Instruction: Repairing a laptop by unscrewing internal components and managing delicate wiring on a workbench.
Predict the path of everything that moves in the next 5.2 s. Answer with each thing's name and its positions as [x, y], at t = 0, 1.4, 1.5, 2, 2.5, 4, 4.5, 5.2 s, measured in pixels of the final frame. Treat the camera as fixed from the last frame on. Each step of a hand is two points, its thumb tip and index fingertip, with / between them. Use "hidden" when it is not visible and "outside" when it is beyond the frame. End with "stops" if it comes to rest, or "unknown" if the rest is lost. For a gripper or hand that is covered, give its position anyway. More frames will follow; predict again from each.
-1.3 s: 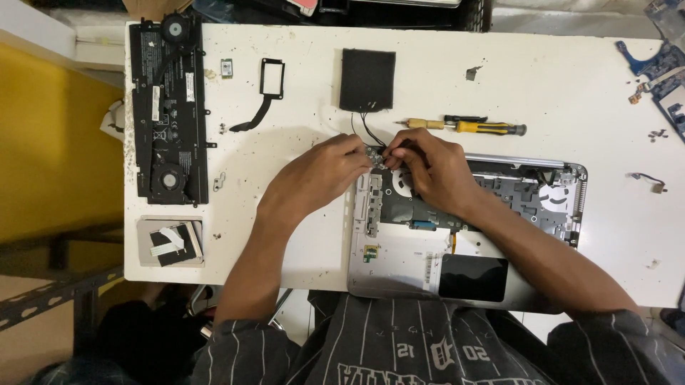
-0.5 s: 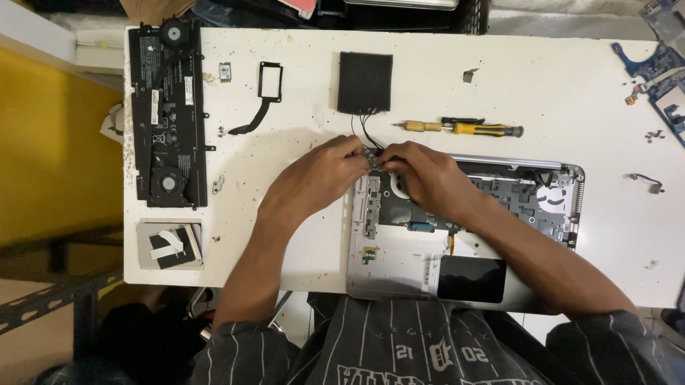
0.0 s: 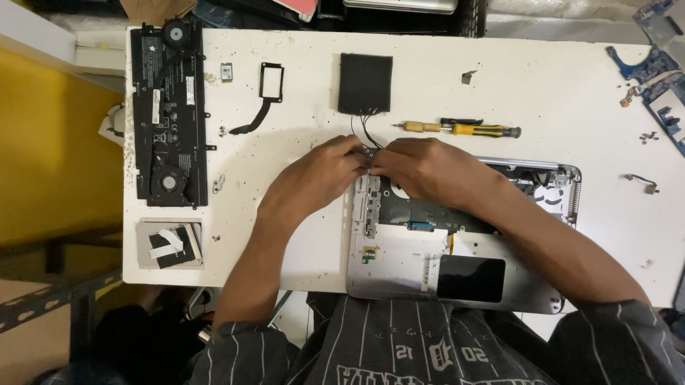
left hand: [362, 172]/[359, 170] [377, 172]/[377, 166] [372, 164]/[376, 166] [365, 160]/[372, 168] [363, 166]/[371, 173] [365, 160]/[372, 168] [365, 161]/[371, 168] [354, 157]/[355, 152]
right hand: [382, 167]/[378, 170] [377, 170]/[398, 167] [377, 165]/[398, 163] [370, 158]/[398, 160] [366, 162]/[387, 163] [369, 169]/[391, 165] [375, 164]/[393, 164] [370, 162]/[391, 164]

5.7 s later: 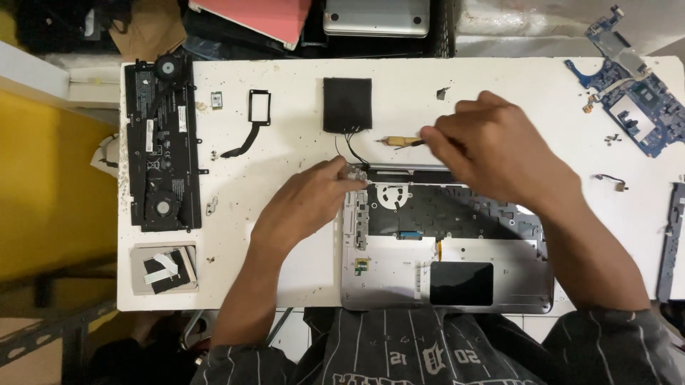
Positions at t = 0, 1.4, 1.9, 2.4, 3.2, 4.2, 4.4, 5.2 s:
yellow screwdriver: [409, 141] [409, 141] [429, 139] [437, 162] [399, 167] hidden hidden hidden
left hand: [344, 191]/[360, 190] [350, 179]/[366, 194] [339, 187]/[351, 200] [346, 183]/[358, 179] [348, 189]/[362, 180] [348, 190]/[335, 204] [345, 191]/[346, 196] [343, 192]/[347, 197]
right hand: [425, 132]/[452, 162] [611, 197]/[615, 187] [485, 140]/[481, 132] [472, 165]/[461, 148] [406, 172]/[398, 152] [385, 171]/[381, 191] [400, 166]/[425, 190] [393, 163]/[395, 189]

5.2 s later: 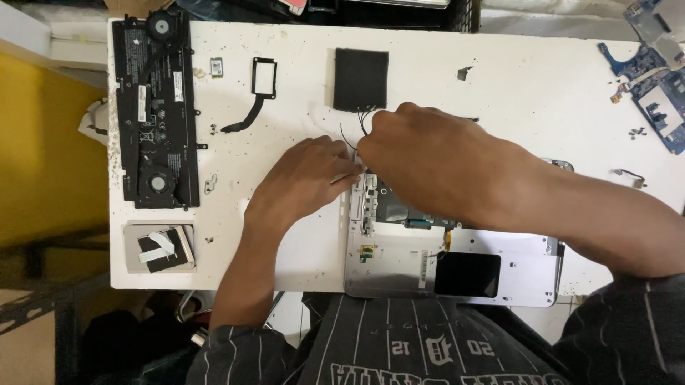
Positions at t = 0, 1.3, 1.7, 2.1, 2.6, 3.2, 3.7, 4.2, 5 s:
yellow screwdriver: hidden [451, 111] [449, 139] [323, 180] [324, 135] [316, 127] [311, 121] stops
small black brush: [451, 116] [451, 116] [451, 116] [451, 116] [399, 155] [344, 152] hidden hidden hidden
open silver laptop chassis: [456, 228] [450, 227] [442, 222] stops
left hand: [353, 175]/[356, 180] [333, 173]/[343, 189] [348, 185]/[356, 159] [332, 155]/[336, 186] [364, 150]/[347, 122] [340, 127]/[330, 139] [337, 121]/[328, 130] [330, 123]/[323, 130] [327, 125]/[317, 132]
right hand: [415, 147]/[415, 175] [461, 124]/[484, 106] [454, 161]/[451, 144] [445, 160]/[434, 155] [406, 165]/[403, 158] [341, 171]/[341, 172] [337, 180]/[336, 179] [349, 173]/[341, 174] [350, 166]/[344, 165]

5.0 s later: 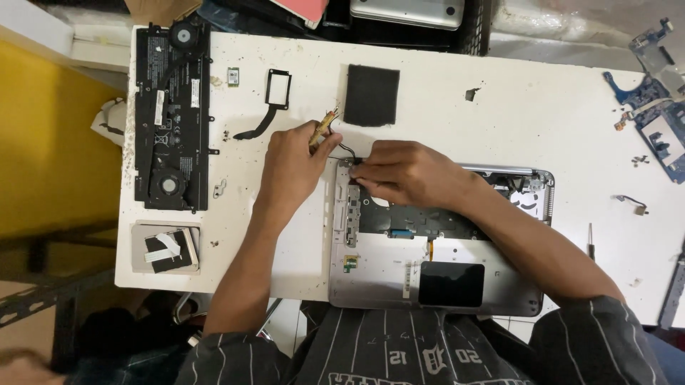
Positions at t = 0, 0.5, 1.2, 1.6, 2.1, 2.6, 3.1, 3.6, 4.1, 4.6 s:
yellow screwdriver: [318, 134] [308, 150] [320, 142] [318, 141] [317, 140] [316, 142] [318, 143] [320, 146] stops
small black brush: hidden [360, 164] [362, 175] [364, 183] [365, 184] [358, 184] [361, 200] [366, 204] [372, 208] [378, 213]
left hand: [336, 137]/[326, 144] [339, 138]/[332, 138] [348, 133]/[339, 131] [346, 133]/[336, 129] [342, 137]/[336, 127] [339, 141]/[335, 128] [341, 142]/[335, 129] [337, 145]/[340, 131] stops
right hand: [357, 179]/[351, 177] [358, 181]/[354, 181] [364, 169]/[361, 169] [359, 181]/[356, 183] [354, 182]/[355, 185] [347, 187]/[343, 186] [340, 208]/[341, 205] [342, 231]/[350, 230] [340, 242]/[348, 244] [355, 228]/[348, 222]

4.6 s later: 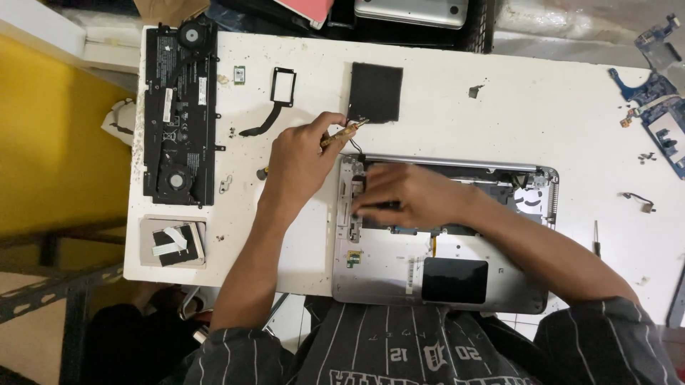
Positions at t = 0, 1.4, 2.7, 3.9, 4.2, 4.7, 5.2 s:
yellow screwdriver: [323, 143] [322, 127] [332, 131] [334, 152] [332, 147] stops
small black brush: [379, 205] hidden [480, 110] [366, 164] [365, 165] [368, 163] [363, 160]
left hand: [341, 139]/[345, 124] [347, 125]/[343, 128] [359, 125]/[343, 102] [348, 153]/[357, 150] [348, 146]/[353, 148] stops
right hand: [356, 220]/[350, 215] [352, 174]/[347, 175] [481, 111]/[480, 107] [364, 181]/[355, 176] [366, 165]/[365, 164] [372, 167]/[369, 163] [366, 171]/[360, 167]

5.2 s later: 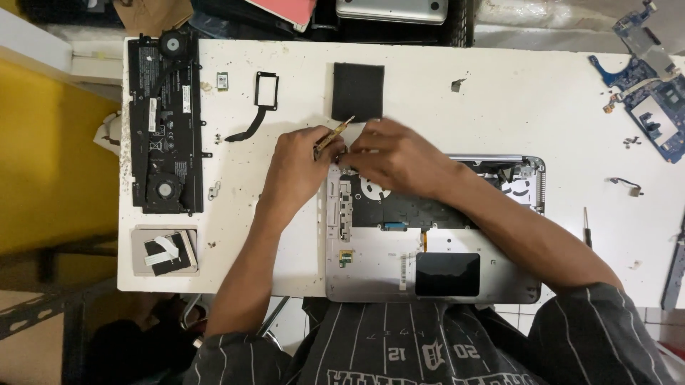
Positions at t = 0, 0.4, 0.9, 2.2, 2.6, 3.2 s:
yellow screwdriver: [320, 147] [340, 146] [390, 156] [427, 137] [428, 139] [542, 158]
small black brush: [346, 158] [407, 139] [434, 151] [464, 137] [464, 137] hidden
left hand: [332, 146]/[336, 149] [379, 147]/[375, 132] [422, 152]/[413, 152] [435, 141]/[438, 136] [451, 143]/[444, 130] [587, 163]/[565, 127]
right hand: [349, 169]/[343, 165] [406, 145]/[405, 133] [451, 153]/[445, 142] [500, 132]/[497, 118] [504, 142]/[506, 131] [546, 182]/[519, 132]

